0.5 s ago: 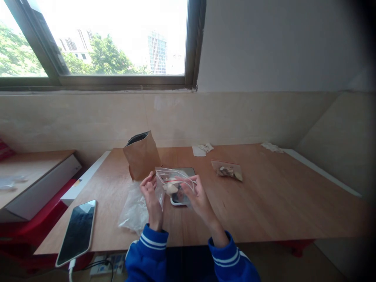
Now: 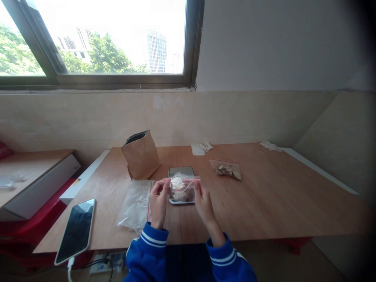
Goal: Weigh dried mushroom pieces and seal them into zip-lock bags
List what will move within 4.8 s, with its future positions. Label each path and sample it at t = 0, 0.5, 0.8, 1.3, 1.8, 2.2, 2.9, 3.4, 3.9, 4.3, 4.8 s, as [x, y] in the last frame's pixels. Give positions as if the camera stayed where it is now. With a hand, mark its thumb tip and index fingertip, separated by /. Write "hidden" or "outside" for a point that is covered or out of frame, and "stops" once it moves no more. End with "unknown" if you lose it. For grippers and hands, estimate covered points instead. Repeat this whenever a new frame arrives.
clear zip-lock bag with red seal: [182, 190] [181, 190] [182, 198] [182, 200] [184, 199] [183, 200] [186, 200] [184, 201] [182, 201] [181, 203] [180, 203]
bunch of pale and dark dried mushroom pieces: [179, 188] [180, 191] [180, 199] [179, 200] [182, 200] [182, 201] [185, 201] [181, 202] [180, 202] stops
left hand: [166, 182]/[167, 181] [164, 181]/[165, 181] [165, 187]/[166, 188] [166, 189]/[167, 186] [168, 191]/[167, 190] [169, 191]/[168, 188] [171, 193]/[172, 191] stops
right hand: [197, 181]/[186, 183] [202, 180]/[192, 183] [200, 186]/[195, 186] [204, 189]/[198, 187] [205, 189]/[201, 189] [202, 189]/[200, 188] [203, 188]/[201, 188] [196, 188]/[194, 189] [193, 188]/[193, 182] [192, 192]/[190, 192] [190, 192]/[188, 193]

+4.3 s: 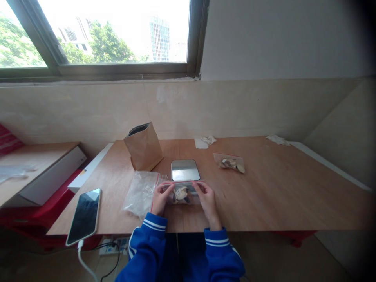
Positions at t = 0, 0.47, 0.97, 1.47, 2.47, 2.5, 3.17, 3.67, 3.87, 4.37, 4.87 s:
clear zip-lock bag with red seal: [183, 193] [182, 194] [181, 195] [180, 196] [179, 197] [179, 197] [178, 196] [182, 196] [184, 192] [224, 174] [234, 172]
bunch of pale and dark dried mushroom pieces: [181, 194] [180, 195] [179, 196] [178, 197] [179, 199] [179, 199] [177, 198] [182, 197] [183, 194] [224, 175] [226, 173]
left hand: [174, 186]/[174, 184] [173, 186]/[173, 183] [174, 187]/[174, 186] [175, 189]/[174, 186] [178, 191]/[178, 189] [178, 191]/[178, 190] [177, 189]/[175, 194] [170, 181]/[180, 188] [166, 174]/[180, 181] [149, 168]/[133, 161] [145, 168]/[137, 164]
right hand: [194, 183]/[192, 183] [192, 183]/[190, 185] [189, 186]/[188, 186] [188, 188]/[186, 186] [184, 191]/[182, 189] [184, 191]/[182, 190] [182, 188]/[180, 188] [193, 186]/[191, 185] [201, 185]/[198, 186] [243, 163]/[234, 171] [223, 167]/[230, 160]

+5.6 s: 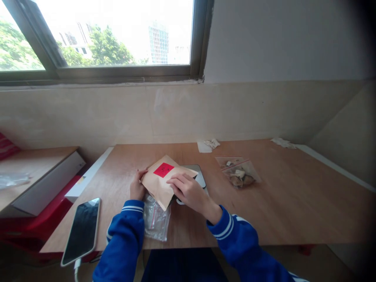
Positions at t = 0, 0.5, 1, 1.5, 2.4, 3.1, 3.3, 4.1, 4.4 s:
brown paper pouch with red label: [166, 179] [164, 176] [165, 180] [164, 180] [162, 178] [162, 176] [160, 170] [147, 155] [147, 155]
handful of dark dried mushroom pieces: hidden hidden hidden hidden [176, 189] [184, 182] [192, 172] [188, 174] [186, 176]
left hand: [147, 180]/[147, 172] [148, 180]/[147, 172] [147, 179]/[147, 172] [149, 179]/[147, 172] [148, 179]/[146, 172] [147, 179]/[146, 172] [146, 179]/[144, 173] [146, 176]/[140, 177] [146, 176]/[140, 177]
right hand: [174, 186]/[167, 184] [181, 186]/[174, 185] [147, 185]/[148, 180] [153, 188]/[152, 176] [182, 191]/[168, 185] [189, 185]/[181, 181] [198, 183]/[196, 174] [188, 180]/[187, 172] [185, 179]/[184, 176]

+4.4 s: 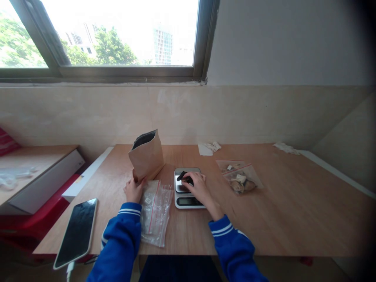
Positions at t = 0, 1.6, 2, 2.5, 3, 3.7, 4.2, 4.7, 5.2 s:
brown paper pouch with red label: [147, 156] [148, 156] [156, 164] [161, 176] [161, 176] [157, 163] [156, 163] [158, 166] [162, 177]
right hand: [184, 182]/[184, 179] [184, 182]/[184, 181] [189, 167]/[181, 165] unknown

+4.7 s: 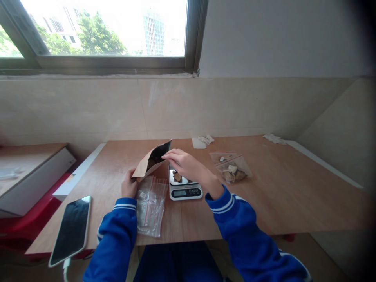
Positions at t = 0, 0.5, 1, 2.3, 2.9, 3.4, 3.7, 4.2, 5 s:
brown paper pouch with red label: [152, 161] [156, 172] [155, 168] [152, 160] [150, 159] [137, 149] stops
brown dried mushroom piece: hidden hidden hidden [210, 167] [188, 167] stops
clear zip-lock bag with red seal: [150, 207] [150, 207] [150, 207] [150, 207] [150, 207] [150, 207] [150, 207] [150, 207] [141, 201]
left hand: [139, 177]/[137, 170] [140, 177]/[138, 169] [139, 178]/[138, 169] [138, 179]/[137, 169] [136, 178]/[135, 171] [137, 171]/[126, 168] [136, 169]/[120, 163] [151, 199]/[152, 189] [143, 200]/[142, 189]

